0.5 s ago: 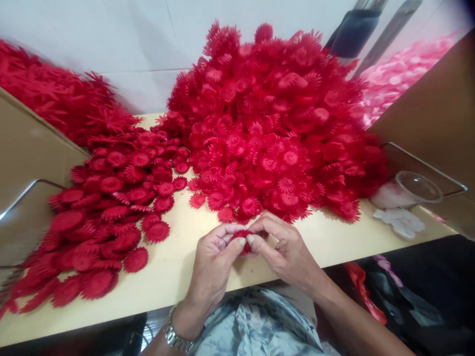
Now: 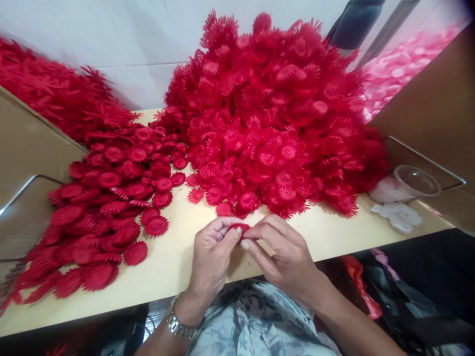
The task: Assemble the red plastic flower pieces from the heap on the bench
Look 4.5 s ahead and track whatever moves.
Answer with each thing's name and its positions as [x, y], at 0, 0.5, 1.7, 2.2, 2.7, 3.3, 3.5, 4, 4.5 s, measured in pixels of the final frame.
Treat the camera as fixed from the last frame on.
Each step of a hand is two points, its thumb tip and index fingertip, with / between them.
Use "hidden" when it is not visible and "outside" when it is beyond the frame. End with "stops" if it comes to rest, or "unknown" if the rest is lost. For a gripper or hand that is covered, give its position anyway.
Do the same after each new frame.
stack of red flower pieces: [240, 231] [243, 229] [233, 233] [233, 247] [226, 231] [230, 230] [231, 233] [229, 239] [228, 243]
left hand: [244, 227]/[242, 224] [241, 233]/[246, 218] [240, 232]/[240, 224] [238, 240]/[239, 235] [223, 227]/[224, 235] [229, 231]/[229, 219] [227, 229]/[232, 223] [228, 235]/[231, 227] [227, 237]/[231, 226]
right hand: [249, 238]/[246, 242] [247, 230]/[248, 231] [243, 235]/[241, 238] [245, 239]/[240, 247] [225, 239]/[231, 242] [239, 233]/[232, 240] [239, 235]/[232, 240] [241, 238]/[237, 248] [241, 240]/[239, 253]

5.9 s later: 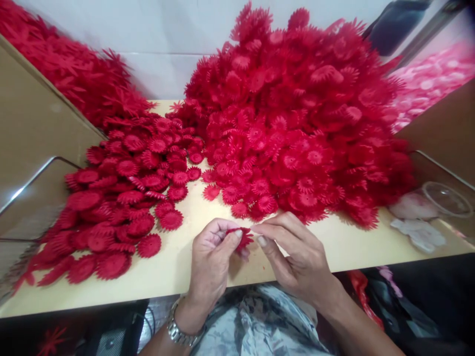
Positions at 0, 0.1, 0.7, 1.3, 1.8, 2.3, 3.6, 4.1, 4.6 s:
stack of red flower pieces: [242, 238] [243, 238] [245, 242] [228, 227] [242, 221] [250, 233] [235, 226] [247, 225] [258, 225]
left hand: [244, 229]/[240, 231] [245, 228]/[241, 235] [256, 244]/[255, 241] [231, 217]/[224, 221] [242, 217]/[245, 209] [252, 229]/[250, 218] [236, 219]/[229, 214] unknown
right hand: [265, 240]/[253, 236] [260, 240]/[251, 242] [254, 240]/[254, 248] [275, 167]/[269, 167] [247, 223]/[247, 228] [261, 226]/[257, 236] [294, 207]/[288, 214] [262, 169]/[256, 173] [379, 216]/[377, 202]

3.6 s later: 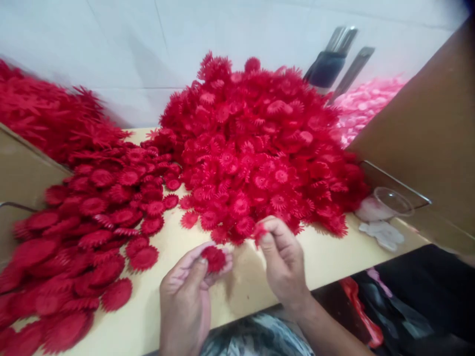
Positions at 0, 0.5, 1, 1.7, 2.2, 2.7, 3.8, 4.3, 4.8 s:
stack of red flower pieces: [213, 259] [225, 256] [237, 254] [233, 260] [218, 258] [211, 254] [222, 278] [226, 271] [213, 267]
right hand: [267, 232]/[262, 240] [238, 194]/[234, 197] [334, 237]/[327, 226] [244, 258]/[238, 264] [245, 245]/[242, 255] [228, 228]/[228, 228] [223, 281]/[226, 280] [246, 259]/[244, 270] [251, 202]/[250, 201]

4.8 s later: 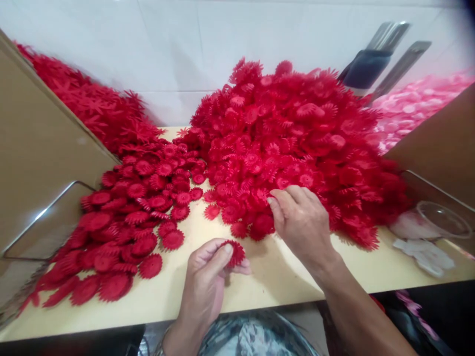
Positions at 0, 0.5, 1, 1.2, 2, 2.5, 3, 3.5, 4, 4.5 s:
stack of red flower pieces: [234, 253] [235, 264] [244, 259] [227, 252] [232, 249] [243, 253] [250, 262] [231, 258] [239, 252] [248, 255]
left hand: [236, 245]/[238, 249] [236, 243]/[231, 266] [241, 258]/[247, 276] [227, 249]/[231, 262] [241, 248]/[238, 245] [244, 243]/[244, 255] [247, 249]/[244, 275] [230, 251]/[233, 270] [241, 245]/[238, 253] [249, 253]/[252, 264]
right hand: [272, 199]/[271, 199] [253, 256]/[244, 258] [255, 252]/[257, 266] [276, 220]/[274, 230] [265, 233]/[256, 233] [255, 251]/[253, 265] [248, 267]/[252, 271] [286, 232]/[283, 241] [274, 228]/[273, 225] [254, 253]/[252, 262]

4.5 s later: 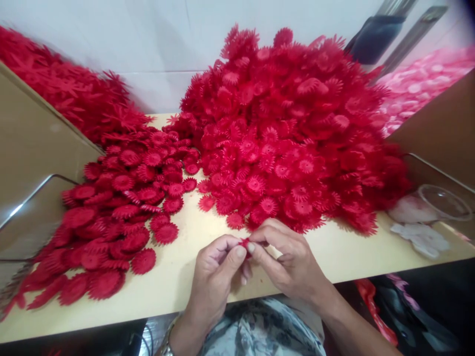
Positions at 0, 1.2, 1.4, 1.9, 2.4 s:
stack of red flower pieces: [245, 246] [240, 254] [239, 252] [247, 250] [230, 243]
red fringed flower piece: hidden [277, 229] [282, 210] hidden hidden
left hand: [245, 244]/[249, 255] [232, 242]/[235, 252] [235, 241]/[238, 246] [245, 237]/[241, 258] [229, 235]/[229, 245]
right hand: [251, 244]/[249, 253] [286, 226]/[281, 233] [278, 206]/[280, 207] [247, 251]/[249, 253] [292, 217]/[291, 222]

